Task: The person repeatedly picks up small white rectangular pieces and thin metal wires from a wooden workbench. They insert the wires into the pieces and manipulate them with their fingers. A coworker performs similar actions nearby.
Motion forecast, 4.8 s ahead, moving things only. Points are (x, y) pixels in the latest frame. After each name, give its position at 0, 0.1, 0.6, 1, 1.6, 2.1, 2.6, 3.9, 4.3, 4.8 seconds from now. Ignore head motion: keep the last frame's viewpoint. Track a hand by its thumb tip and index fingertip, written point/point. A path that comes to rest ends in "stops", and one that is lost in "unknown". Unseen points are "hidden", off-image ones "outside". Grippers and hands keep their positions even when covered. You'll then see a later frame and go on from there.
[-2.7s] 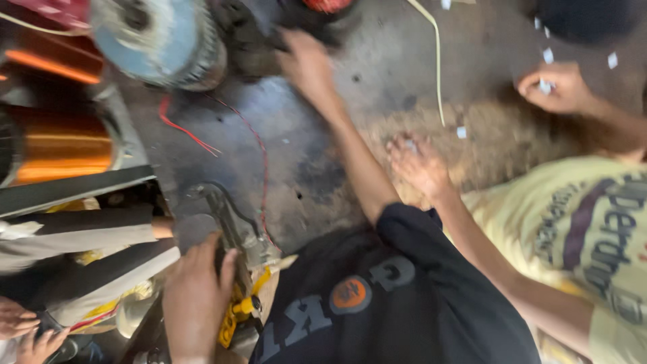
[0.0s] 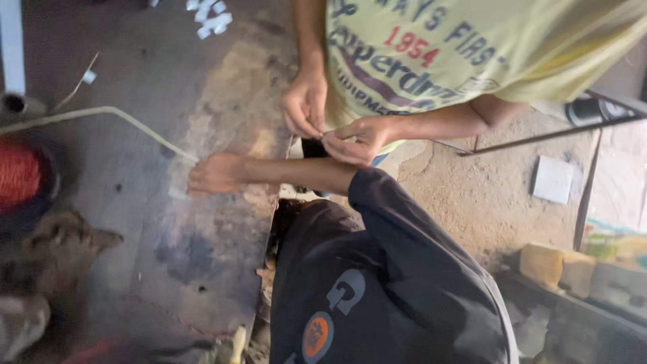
bunch of small white pieces: hidden hidden (218, 177) (262, 164) (262, 175) (256, 177) (247, 180) hidden hidden hidden
right hand: (203, 193)/(197, 186) (201, 184)/(191, 180) (178, 138)/(195, 147) (241, 137)/(253, 154) (247, 149)/(253, 163) (242, 149)/(250, 169) (242, 159)/(238, 175) (419, 183)/(417, 198) (586, 193)/(577, 197) outside

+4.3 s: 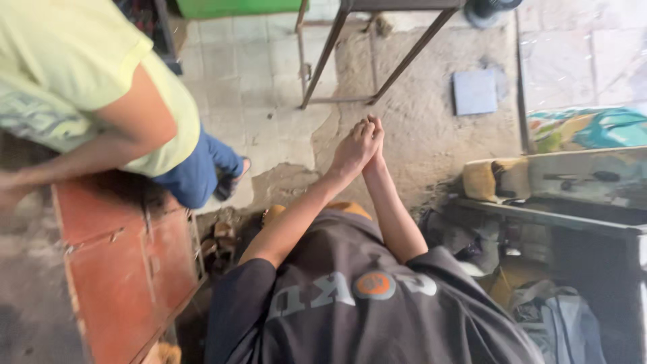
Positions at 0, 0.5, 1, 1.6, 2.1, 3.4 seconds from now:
left hand: (370, 135)/(375, 123) (466, 93)/(478, 86) outside outside outside outside
right hand: (377, 114)/(368, 122) (475, 80)/(467, 90) outside outside outside outside

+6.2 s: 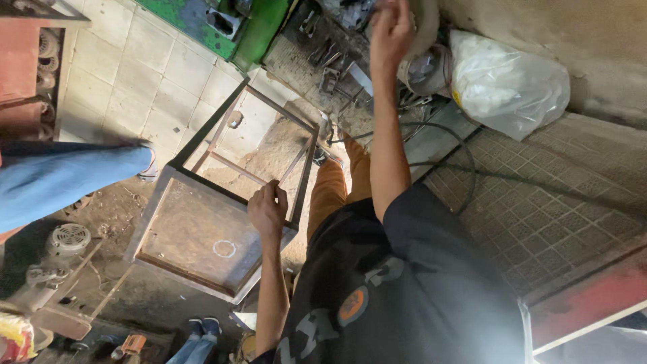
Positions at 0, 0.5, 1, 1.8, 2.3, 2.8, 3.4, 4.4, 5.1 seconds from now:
bunch of small white pieces: hidden hidden hidden (401, 22) (412, 24) hidden hidden (288, 177) (275, 287)
left hand: (277, 186)/(277, 182) (277, 186)/(277, 183) (276, 187)/(277, 184) (276, 188)/(277, 186) (276, 190)/(276, 188) (278, 190)/(277, 188) (275, 193)/(273, 191) (264, 230)/(251, 222) (251, 302)/(250, 295)
right hand: (390, 7)/outside (372, 36)/outside (381, 35)/outside (397, 4)/(396, 3) outside outside outside (270, 149)/(289, 168) (254, 268)/(272, 284)

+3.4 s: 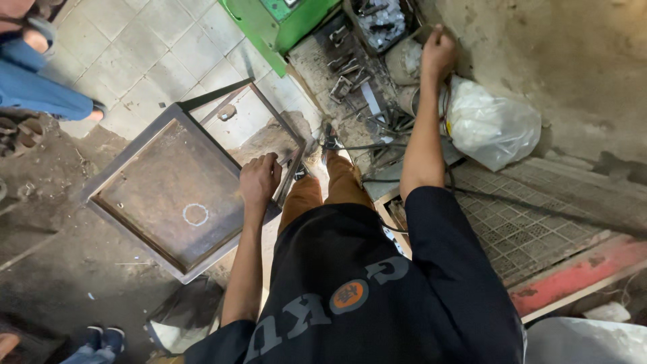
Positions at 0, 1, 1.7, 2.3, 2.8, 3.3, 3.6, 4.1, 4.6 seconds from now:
bunch of small white pieces: hidden (302, 136) (257, 242) (270, 278) (257, 319) (160, 335) (73, 348) outside outside
left hand: (276, 157)/(276, 154) (266, 178)/(258, 164) (223, 257)/(224, 250) (236, 314)/(236, 306) (221, 349)/(223, 343) (121, 362)/(122, 354) outside outside outside
right hand: (442, 12)/(437, 32) (295, 104)/(304, 130) (239, 220)/(252, 242) (257, 266)/(268, 281) (230, 317)/(246, 317) (132, 338)/(148, 338) (42, 352)/(57, 353) outside outside

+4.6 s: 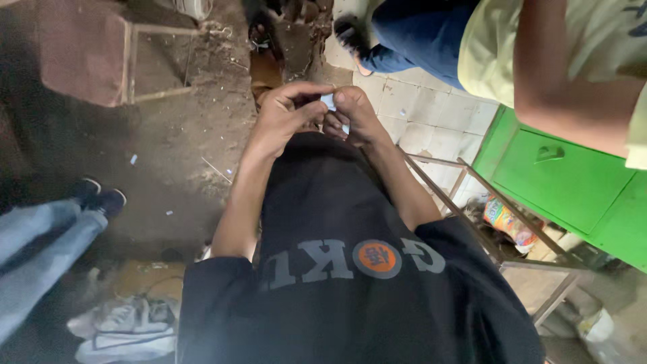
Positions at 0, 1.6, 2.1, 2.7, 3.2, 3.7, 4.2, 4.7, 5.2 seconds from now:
bunch of small white pieces: (345, 127) hidden outside stops
small white rectangular piece: (329, 101) hidden outside outside outside outside outside outside outside
left hand: (323, 104)/(329, 88) outside outside outside outside outside outside outside outside

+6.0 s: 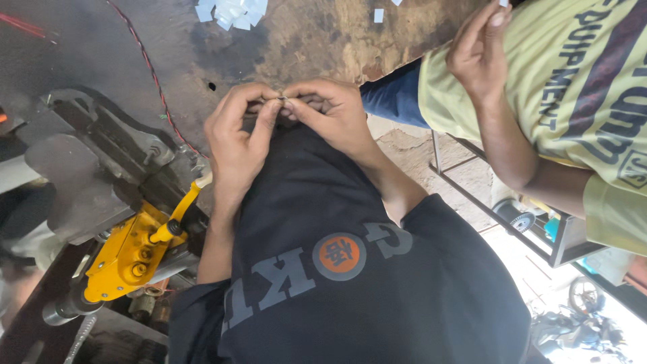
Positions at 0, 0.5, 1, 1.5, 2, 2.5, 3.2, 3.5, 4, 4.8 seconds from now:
small white rectangular piece: (281, 97) (306, 107) (309, 107) (298, 92) (277, 91) (268, 90) (265, 81) (264, 87) (266, 23) (266, 23)
left hand: (274, 101)/(269, 93) (299, 107)/(295, 101) (304, 106)/(303, 99) (291, 95)/(286, 86) (269, 94)/(264, 85) (260, 93)/(254, 82) (262, 86)/(254, 76) (254, 89)/(248, 78) (245, 84)/(234, 66) (238, 73)/(226, 52)
right hand: (292, 105)/(286, 92) (310, 114)/(305, 102) (310, 115)/(307, 103) (304, 102)/(297, 85) (285, 99)/(278, 85) (276, 97)/(270, 85) (274, 81)/(270, 73) (275, 92)/(270, 83) (280, 30)/(275, 6) (266, 50)/(262, 37)

